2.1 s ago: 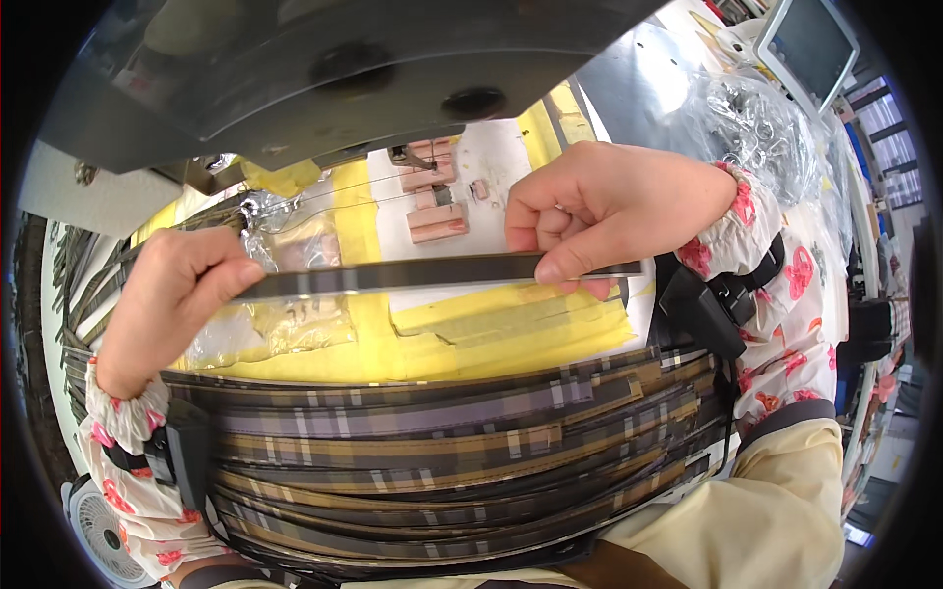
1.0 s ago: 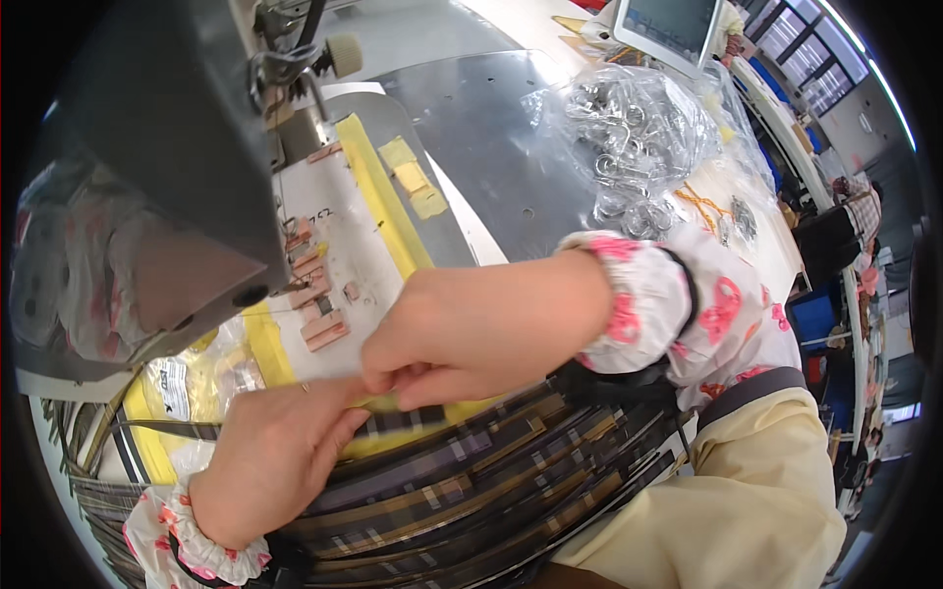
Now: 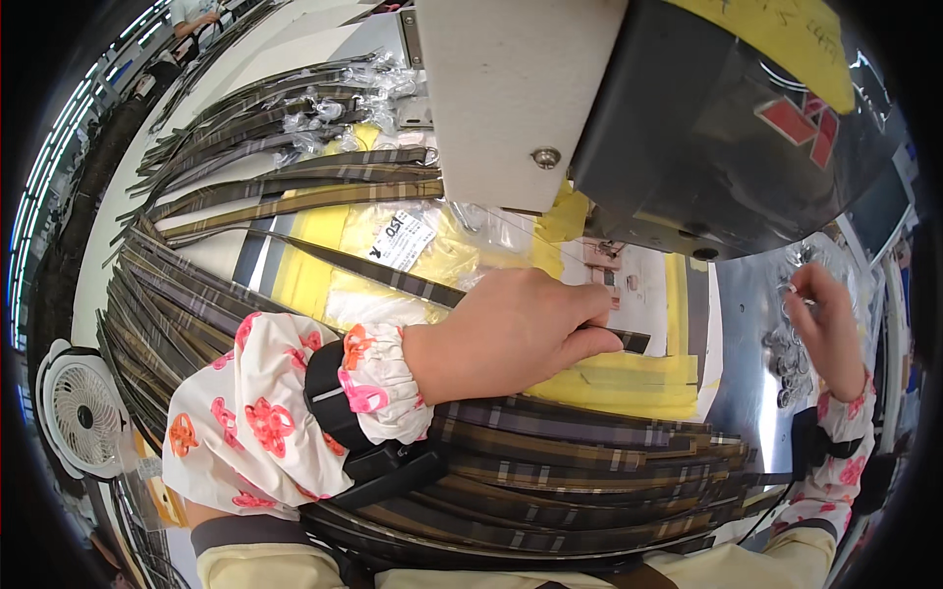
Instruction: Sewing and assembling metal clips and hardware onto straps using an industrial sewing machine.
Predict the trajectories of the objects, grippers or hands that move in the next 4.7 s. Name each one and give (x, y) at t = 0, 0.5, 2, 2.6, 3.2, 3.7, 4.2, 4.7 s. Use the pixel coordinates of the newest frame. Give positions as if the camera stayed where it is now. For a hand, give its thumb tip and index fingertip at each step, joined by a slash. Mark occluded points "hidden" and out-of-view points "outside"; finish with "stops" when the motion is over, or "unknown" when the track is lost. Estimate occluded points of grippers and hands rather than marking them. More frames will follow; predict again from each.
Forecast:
dark plaid strap: (420, 287) (414, 292) (436, 263) (450, 253) (460, 267) (494, 249) (480, 248) (440, 249)
metal swivel clip: (790, 287) (635, 301) (656, 278) (651, 282) (648, 279) (621, 281) (615, 280) (631, 273)
left hand: (608, 348)/(586, 327) (581, 298)/(584, 286) (532, 287)/(583, 281) (538, 280)/(588, 275) (582, 280)/(623, 269) (532, 267)/(577, 259) (548, 269)/(593, 261) (511, 277)/(571, 262)
right hand: (789, 305)/(791, 296) (638, 307)/(631, 274) (637, 292)/(631, 269) (632, 289)/(632, 259) (630, 290)/(625, 264) (639, 285)/(624, 271) (643, 282)/(622, 273) (643, 303)/(627, 277)

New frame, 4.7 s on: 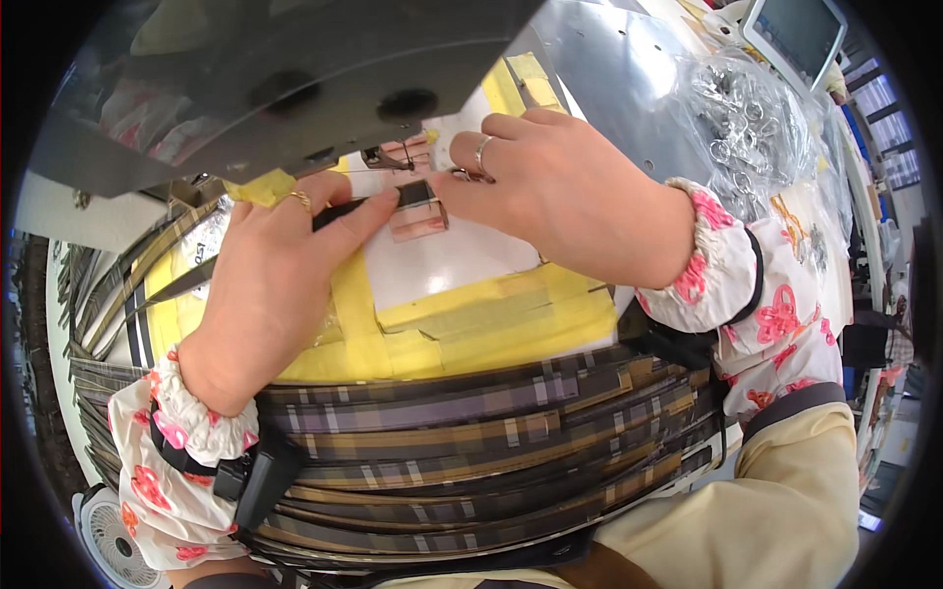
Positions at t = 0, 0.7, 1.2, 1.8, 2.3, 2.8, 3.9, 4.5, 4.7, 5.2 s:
dark plaid strap: (218, 265) (218, 248) (218, 244) (217, 245) (216, 246) (215, 245) (215, 247) (217, 250) (215, 250) (211, 258)
metal swivel clip: (463, 175) (453, 159) (451, 152) (449, 150) (449, 155) (451, 155) (452, 154) (453, 161) (454, 160) (448, 171)
right hand: (496, 205)/(460, 183) (498, 191)/(464, 167) (491, 185)/(467, 165) (502, 179)/(436, 153) (499, 184)/(437, 159) (500, 184)/(443, 159) (503, 189)/(449, 155) (502, 190)/(443, 159) (502, 192)/(458, 164) (497, 196)/(460, 170)

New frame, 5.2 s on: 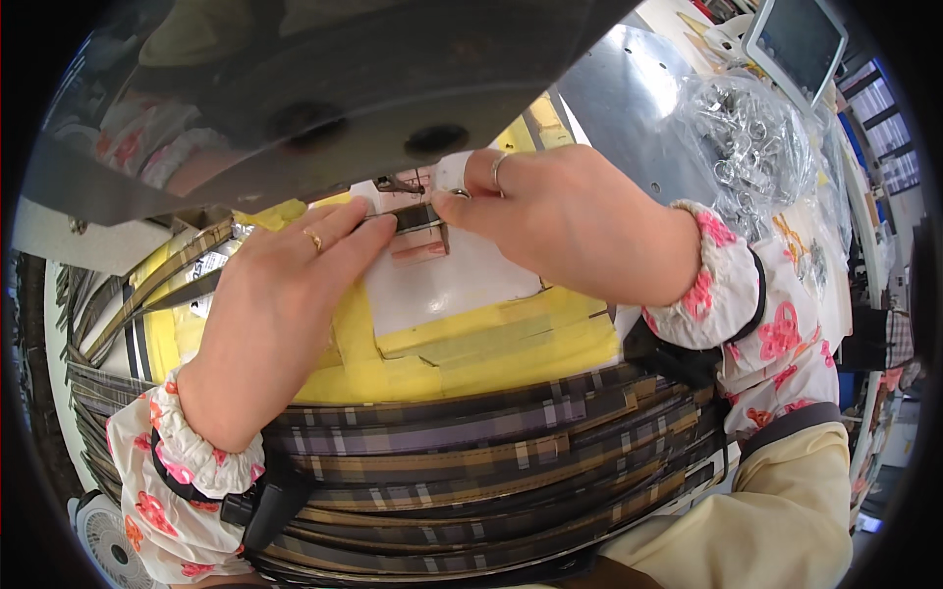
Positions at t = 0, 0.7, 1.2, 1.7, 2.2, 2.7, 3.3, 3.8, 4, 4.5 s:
dark plaid strap: (214, 280) (215, 296) (219, 280) (221, 278) (223, 270) (221, 256) (220, 247) (223, 243) stops
metal swivel clip: (455, 194) (455, 199) (460, 195) (452, 200) (450, 196) (446, 174) (441, 162) (448, 172) stops
left hand: (312, 269)/(372, 215) (357, 261)/(389, 222) (345, 251)/(389, 219) (356, 266)/(402, 223) (347, 282)/(381, 234) (341, 260)/(381, 207) (336, 242)/(380, 195) (326, 252)/(379, 198) stops
right hand: (504, 220)/(467, 194) (484, 216)/(459, 208) (493, 208)/(468, 205) (508, 216)/(475, 204) (512, 221)/(478, 202) (506, 208)/(485, 201) (502, 195)/(482, 185) (515, 203)/(475, 179) (500, 200)/(488, 192) (503, 192)/(489, 185)

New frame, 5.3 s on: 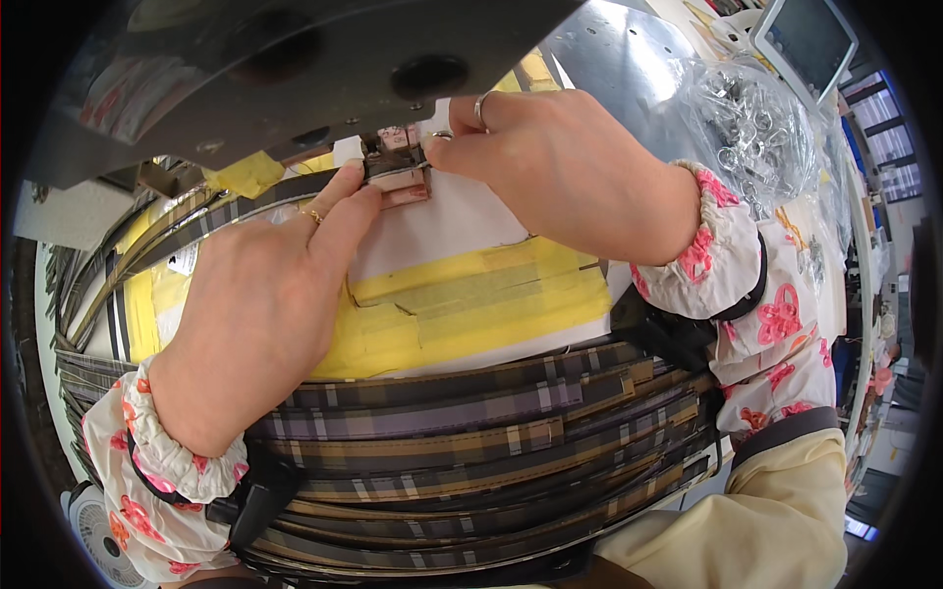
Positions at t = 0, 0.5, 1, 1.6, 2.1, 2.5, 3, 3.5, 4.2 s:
dark plaid strap: (228, 211) (234, 213) (240, 217) (229, 227) (329, 132) stops
metal swivel clip: (439, 140) (441, 143) (442, 147) (464, 157) (452, 79) stops
bunch of plaid straps with clips: (165, 221) (165, 221) (165, 221) (165, 221) (240, 122) (257, 115) (269, 113) (256, 128) (224, 113)
thread snips on orange cord: hidden hidden hidden hidden hidden (672, 236) (672, 236) (707, 290) (585, 124)
dark plaid strap: hidden hidden hidden hidden hidden (643, 229) (654, 221) (662, 260) hidden
left hand: (313, 252)/(355, 193) (315, 264)/(353, 203) (318, 262)/(356, 209) (284, 256)/(324, 193) (221, 141)/(232, 98) (241, 141)/(241, 112) (257, 130)/(256, 124) (247, 144)/(233, 153) (219, 131)/(208, 140)
right hand: (501, 167)/(450, 144) (500, 173)/(472, 157) (501, 178)/(484, 172) (504, 168)/(469, 149) (664, 124)/(651, 98) (718, 202)/(719, 199) (744, 220)/(743, 218) (722, 306)/(721, 279) (616, 148)/(598, 119)

